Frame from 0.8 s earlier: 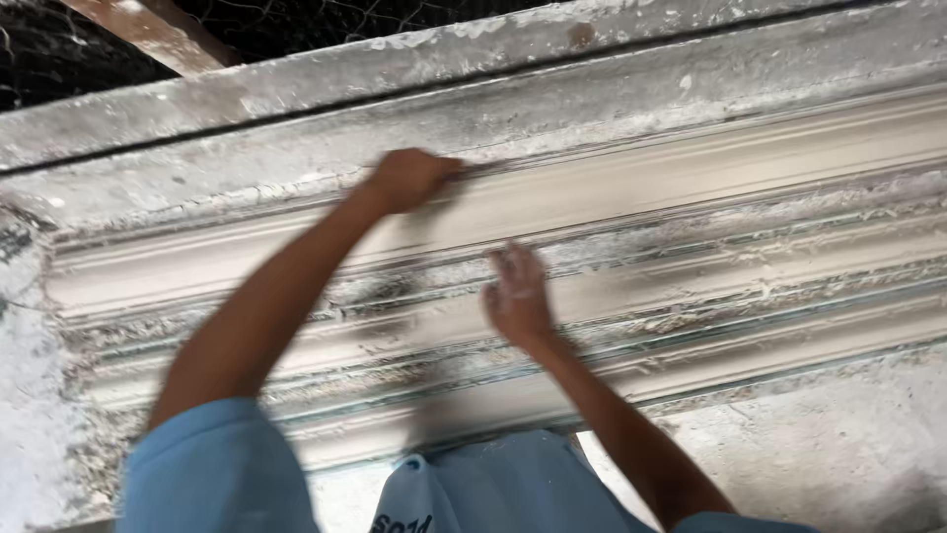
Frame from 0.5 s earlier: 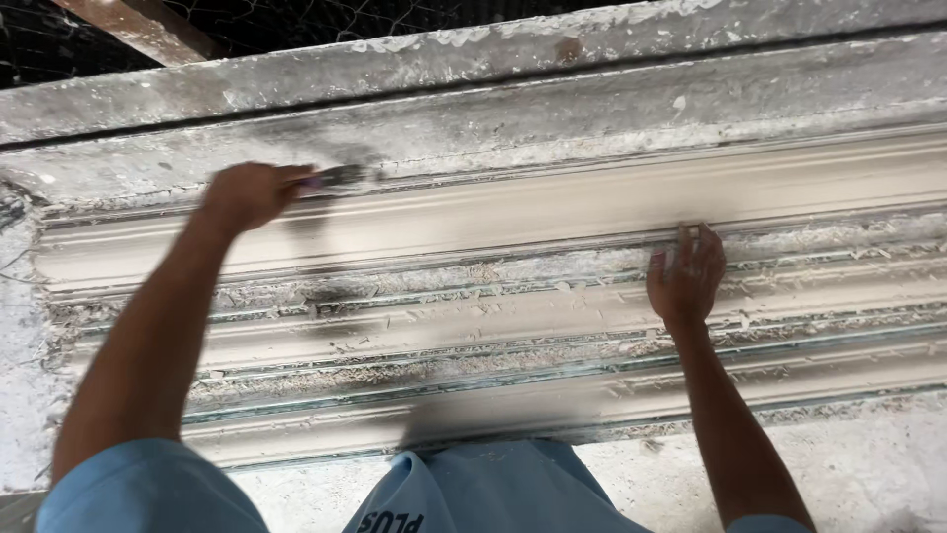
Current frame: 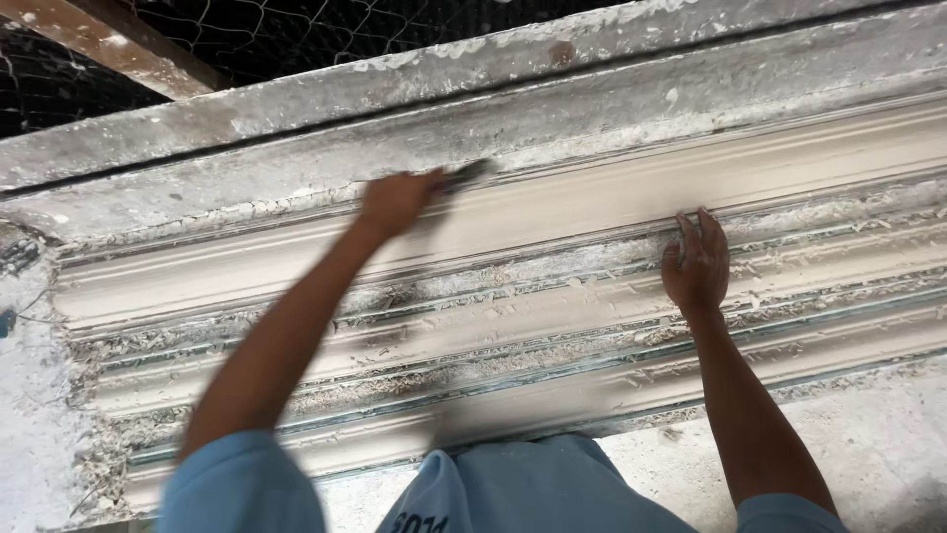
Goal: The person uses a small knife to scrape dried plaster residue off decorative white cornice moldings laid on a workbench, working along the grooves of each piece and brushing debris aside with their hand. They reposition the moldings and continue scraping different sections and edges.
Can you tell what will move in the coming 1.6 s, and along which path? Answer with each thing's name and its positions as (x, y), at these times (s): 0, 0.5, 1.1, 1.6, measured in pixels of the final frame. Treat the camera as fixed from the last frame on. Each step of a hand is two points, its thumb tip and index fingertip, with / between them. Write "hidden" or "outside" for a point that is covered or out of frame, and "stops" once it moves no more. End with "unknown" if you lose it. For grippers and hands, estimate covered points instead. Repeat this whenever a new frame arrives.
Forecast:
small scraping knife: (459, 178) (545, 157) (471, 201) (540, 167)
left hand: (445, 190)/(450, 171) (531, 168)/(529, 162) (436, 212)/(477, 194) (525, 183)/(525, 164)

